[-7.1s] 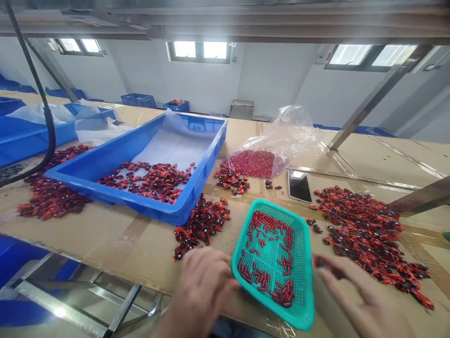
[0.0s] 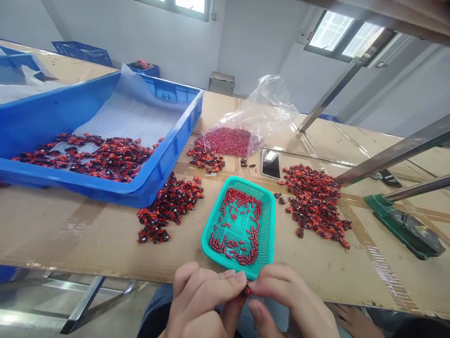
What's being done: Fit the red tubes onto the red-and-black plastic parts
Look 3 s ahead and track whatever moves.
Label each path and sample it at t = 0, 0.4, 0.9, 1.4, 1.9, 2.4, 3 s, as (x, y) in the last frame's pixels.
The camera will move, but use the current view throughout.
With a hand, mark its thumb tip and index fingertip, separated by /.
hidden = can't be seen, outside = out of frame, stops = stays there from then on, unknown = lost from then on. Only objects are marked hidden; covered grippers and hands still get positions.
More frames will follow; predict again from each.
red-and-black plastic part: (244, 291) (246, 286) (246, 287) (245, 284) (246, 283) (238, 280) (241, 280)
left hand: (223, 280)/(238, 311) (227, 278)/(223, 334) (227, 277)/(223, 328) (222, 277)/(222, 328) (223, 276)/(224, 328) (219, 276)/(215, 327) (226, 272)/(220, 321)
right hand: (251, 294)/(251, 292) (255, 285)/(249, 293) (256, 285)/(259, 298) (255, 284)/(252, 294) (256, 285)/(256, 301) (251, 279)/(247, 290) (256, 281)/(250, 292)

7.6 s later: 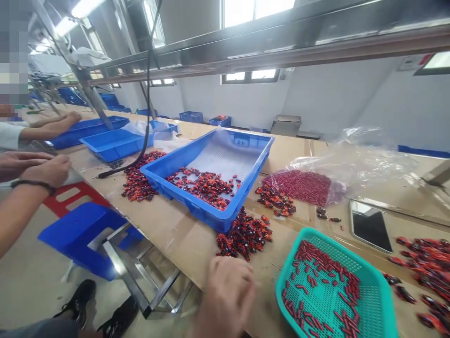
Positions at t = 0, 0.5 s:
left hand: (254, 280)/(256, 286) (224, 257)/(223, 252)

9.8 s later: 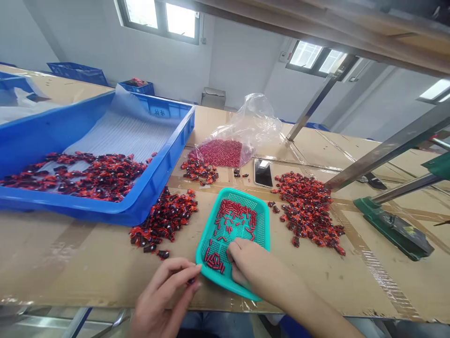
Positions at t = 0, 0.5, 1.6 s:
red-and-black plastic part: (192, 280) (202, 295) (260, 280)
left hand: (192, 283)/(199, 268) (201, 299)/(196, 290) (189, 286)/(192, 284)
right hand: (239, 262)/(232, 266) (230, 287)/(228, 290) (264, 269)/(258, 258)

